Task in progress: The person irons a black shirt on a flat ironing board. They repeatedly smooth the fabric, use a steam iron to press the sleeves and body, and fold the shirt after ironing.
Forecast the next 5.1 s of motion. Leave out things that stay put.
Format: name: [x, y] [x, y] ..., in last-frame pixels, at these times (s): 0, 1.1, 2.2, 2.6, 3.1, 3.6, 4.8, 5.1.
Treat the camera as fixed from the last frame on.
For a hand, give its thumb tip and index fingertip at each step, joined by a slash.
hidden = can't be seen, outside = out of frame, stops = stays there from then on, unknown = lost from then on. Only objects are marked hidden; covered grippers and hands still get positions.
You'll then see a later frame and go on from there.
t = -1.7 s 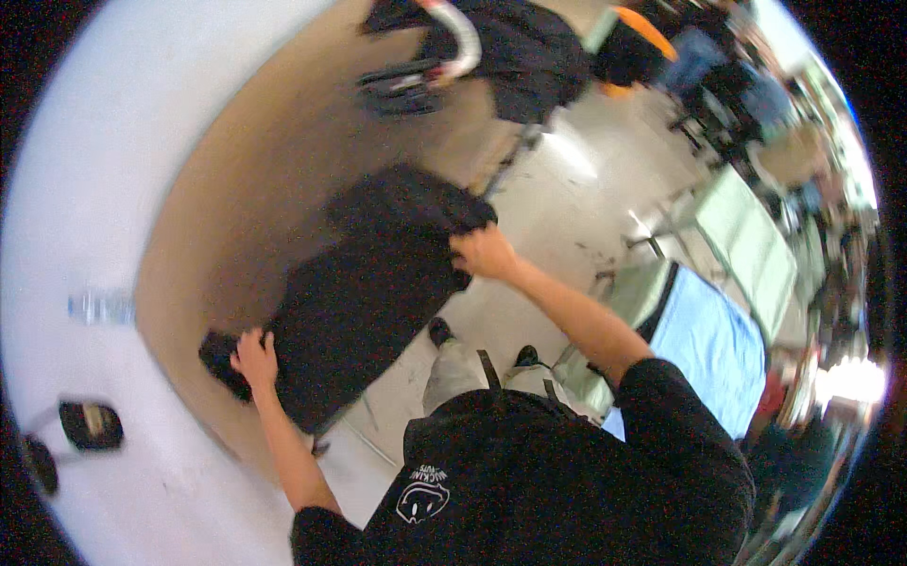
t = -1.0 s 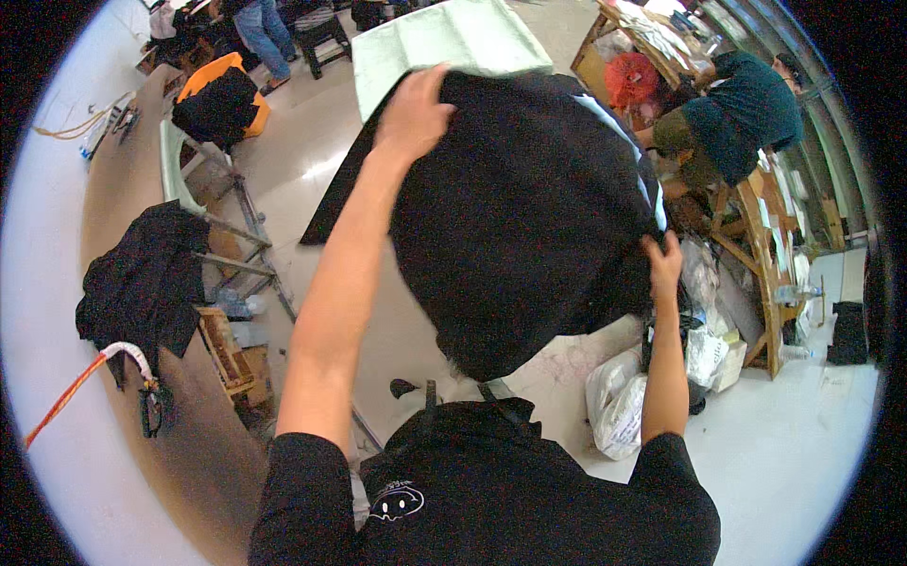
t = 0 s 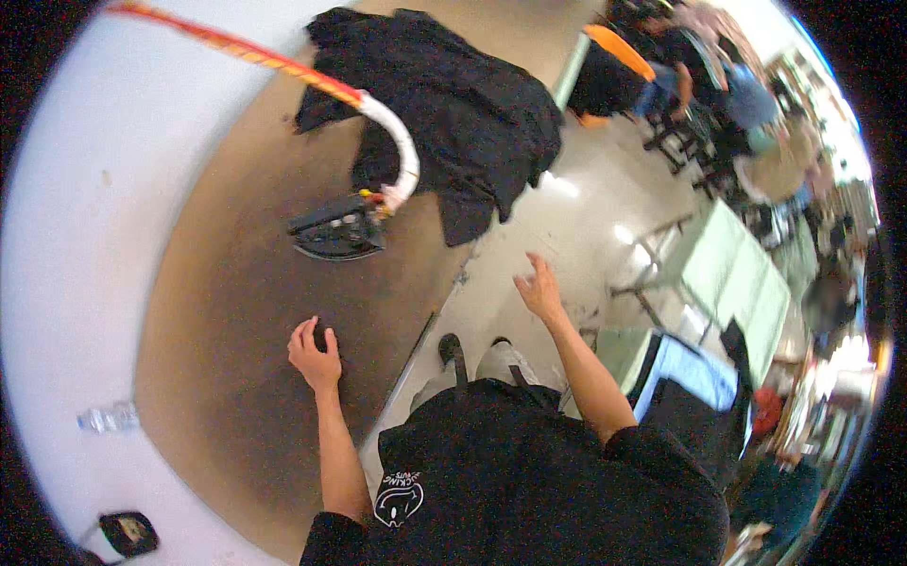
black long-sleeved shirt with white neck label: [461, 127] [406, 126] [361, 359] [435, 385] [435, 437] [409, 493] [419, 468] [333, 485]
steam iron with hose: [339, 231] [224, 283] stops
left hand: [325, 332]/[314, 321] [253, 235]/[242, 240] [321, 422]/[314, 421] [457, 477]/[439, 475] [489, 521]/[465, 540] [416, 557]/[416, 557] outside outside
right hand: [519, 281]/[531, 257] [366, 221]/[367, 223] [365, 328]/[354, 321] [411, 348]/[385, 345] [419, 385]/[368, 386] [325, 498]/[308, 485] [454, 397]/[422, 382] [385, 260]/[375, 244]

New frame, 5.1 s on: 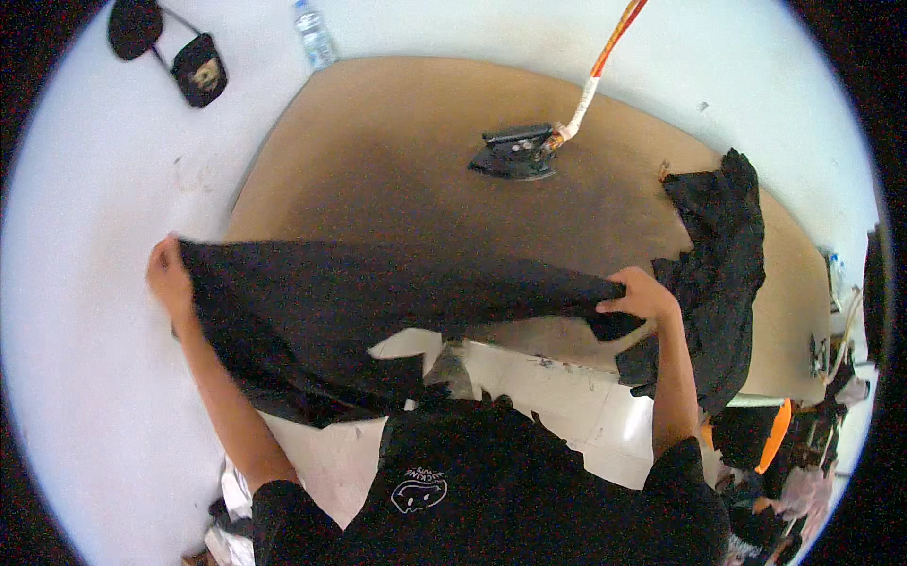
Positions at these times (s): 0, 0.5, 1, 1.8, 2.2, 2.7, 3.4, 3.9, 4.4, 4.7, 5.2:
black long-sleeved shirt with white neck label: [347, 304] [408, 263] [419, 238] [436, 237] [453, 235] [410, 241] [410, 241] [410, 241] [387, 250] [378, 252] [375, 235]
steam iron with hose: [516, 153] [516, 153] [516, 153] [516, 153] [516, 153] [505, 155] [577, 267] [458, 239] [454, 209] [386, 179] [429, 237]
left hand: [174, 240]/[177, 243] [316, 194]/[309, 197] [325, 174]/[312, 171] [570, 252]/[573, 234] [616, 261]/[614, 222] [572, 268]/[568, 232] [364, 269]/[390, 232] [371, 219]/[361, 192] [352, 170]/[346, 179] [350, 170]/[341, 178] [395, 192]/[392, 169]
right hand: [595, 311]/[601, 296] [617, 285]/[624, 298] [632, 252]/[637, 254] [614, 270]/[619, 270] [620, 265]/[627, 267] [484, 149]/[488, 139] [558, 270]/[571, 256] [424, 238]/[444, 230] [430, 214]/[454, 206] [360, 177]/[387, 170] [403, 269]/[427, 256]

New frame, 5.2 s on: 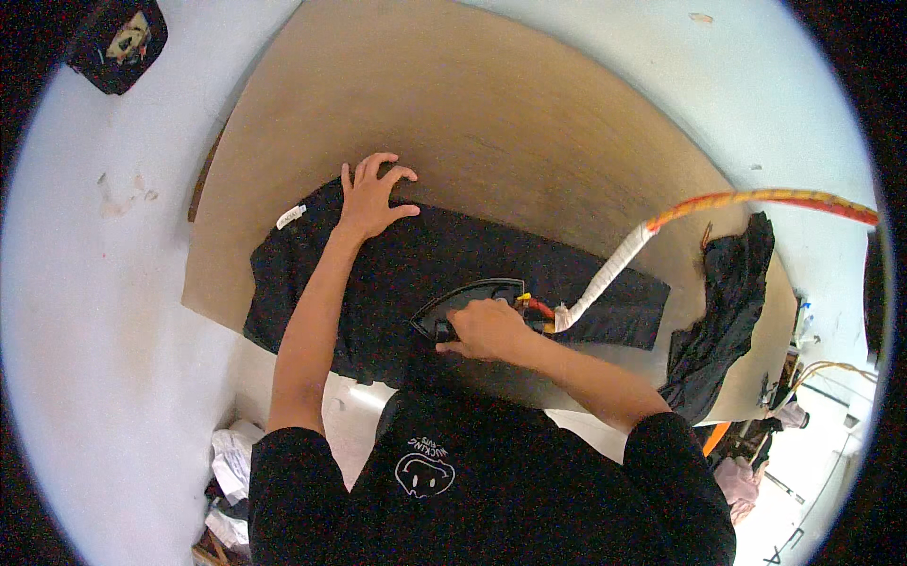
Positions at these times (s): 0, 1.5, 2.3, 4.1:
black long-sleeved shirt with white neck label: [397, 290] [554, 348] [569, 539] [538, 319]
steam iron with hose: [473, 314] [640, 254] [640, 254] [622, 302]
left hand: [414, 212]/[411, 179] [488, 355]/[481, 338] [445, 484]/[475, 478] [287, 238]/[278, 241]
right hand: [440, 350]/[461, 322] [565, 303]/[579, 265] [689, 544]/[691, 535] [616, 290]/[630, 273]

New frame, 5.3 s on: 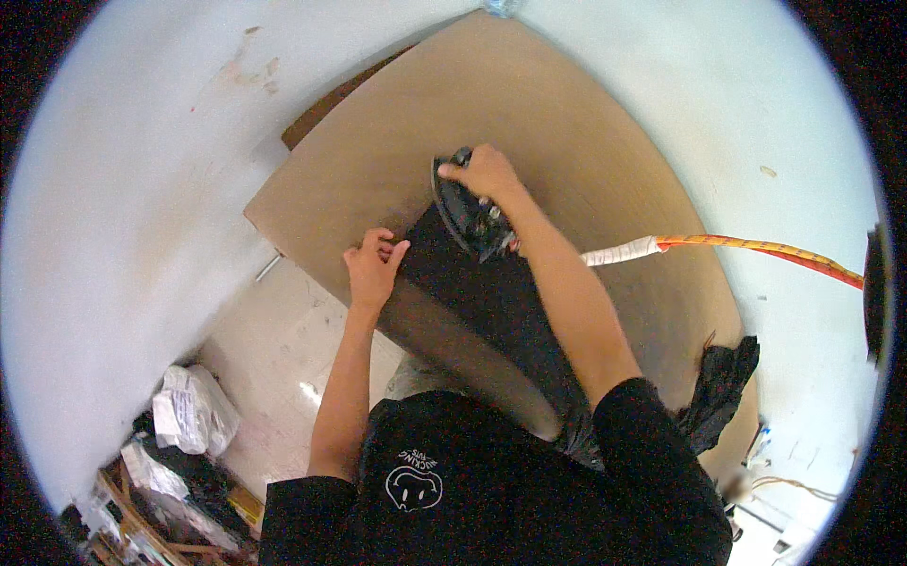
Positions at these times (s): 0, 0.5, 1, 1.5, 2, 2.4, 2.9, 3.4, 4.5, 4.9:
black long-sleeved shirt with white neck label: [503, 311] [541, 335] [541, 335] [541, 335] [541, 335] [541, 335] [566, 404] [510, 392] [525, 324] [518, 319]
steam iron with hose: [472, 209] [435, 297] [523, 369] [587, 326] [586, 351] [633, 289] [648, 299] stops
left hand: [404, 243]/[390, 240] [363, 222]/[356, 223] [451, 256]/[459, 226] [433, 227]/[432, 194] [437, 271]/[428, 236] [570, 347]/[582, 322] [592, 360]/[590, 350] [445, 292]/[438, 281] [369, 251]/[356, 223] [385, 181]/[356, 143]
right hand: [435, 173]/[471, 173] [383, 303]/[414, 284] [492, 374]/[514, 360] [586, 298]/[606, 300] [565, 356]/[577, 343] [618, 274]/[628, 265] [608, 459]/[617, 458] [583, 435]/[589, 434] [590, 433]/[613, 428] [643, 426]/[672, 420]

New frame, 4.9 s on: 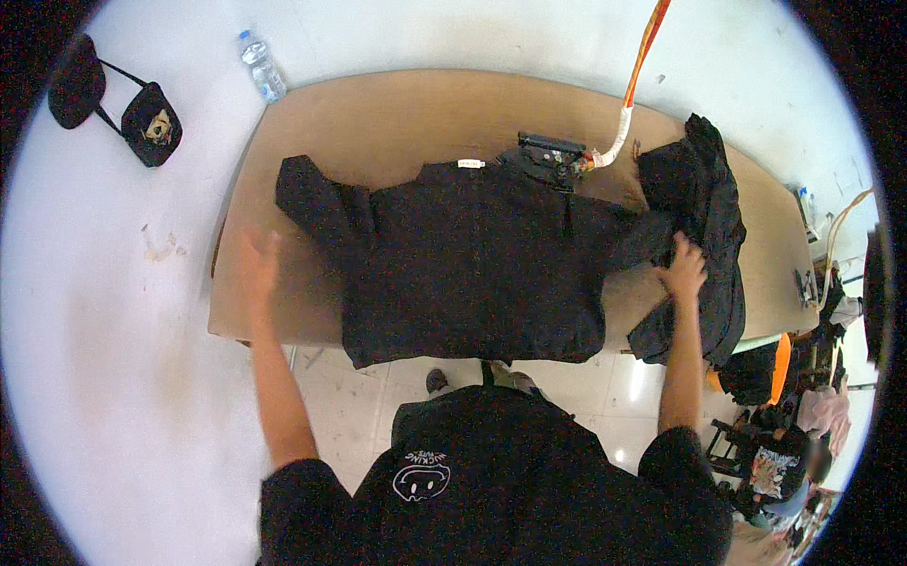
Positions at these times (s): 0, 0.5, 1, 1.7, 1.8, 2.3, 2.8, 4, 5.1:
black long-sleeved shirt with white neck label: [475, 269] [470, 281] [465, 277] stops
steam iron with hose: [546, 161] [546, 161] [546, 161] [546, 161] [536, 166] [461, 207] [464, 209] [332, 330] [544, 352]
left hand: [276, 237]/[249, 230] [338, 337]/[327, 333] [457, 211]/[451, 192] [430, 195]/[422, 171] [426, 199]/[413, 174] [475, 304]/[470, 272] [431, 239]/[428, 226] [244, 285]/[250, 274] [601, 293]/[602, 264]
right hand: [660, 267]/[678, 237] [590, 337]/[601, 325] [491, 214]/[493, 198] [509, 185]/[506, 161] [521, 154]/[526, 134] [430, 200]/[455, 188] [439, 188]/[471, 187] [296, 361]/[313, 346] [510, 361]/[528, 357]

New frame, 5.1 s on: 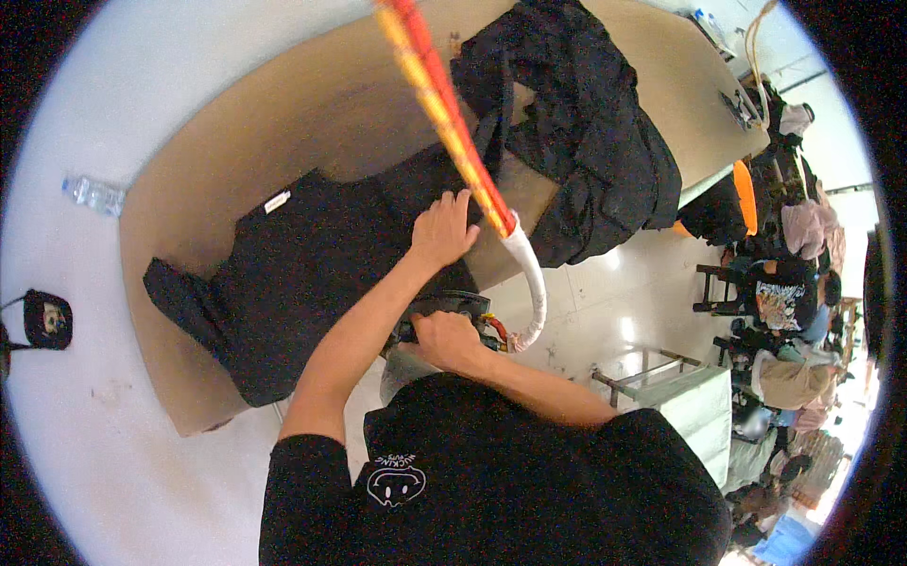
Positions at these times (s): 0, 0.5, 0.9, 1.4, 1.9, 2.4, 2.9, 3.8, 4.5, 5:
black long-sleeved shirt with white neck label: [333, 269] [333, 269] [336, 286] [296, 221] stops
steam iron with hose: [437, 320] [501, 223] [494, 175] [494, 175] [494, 175] [473, 177] [383, 172] [312, 326] [253, 346] [254, 328]
left hand: [474, 226]/[461, 194] [258, 233]/[248, 224] [234, 280]/[226, 281] [234, 162]/[205, 151] [433, 244]/[413, 216] [452, 286]/[435, 257] [466, 280]/[457, 255] [239, 360]/[219, 359] [233, 247]/[224, 240] [189, 217]/[177, 216]
right hand: [403, 347]/[424, 331] [472, 198]/[503, 190] [396, 207]/[395, 191] [384, 87]/[389, 60] [435, 11]/[427, 11] [439, 175]/[439, 151] [346, 165]/[369, 148] [291, 351]/[297, 323] [242, 385]/[246, 367] [227, 350]/[250, 330]

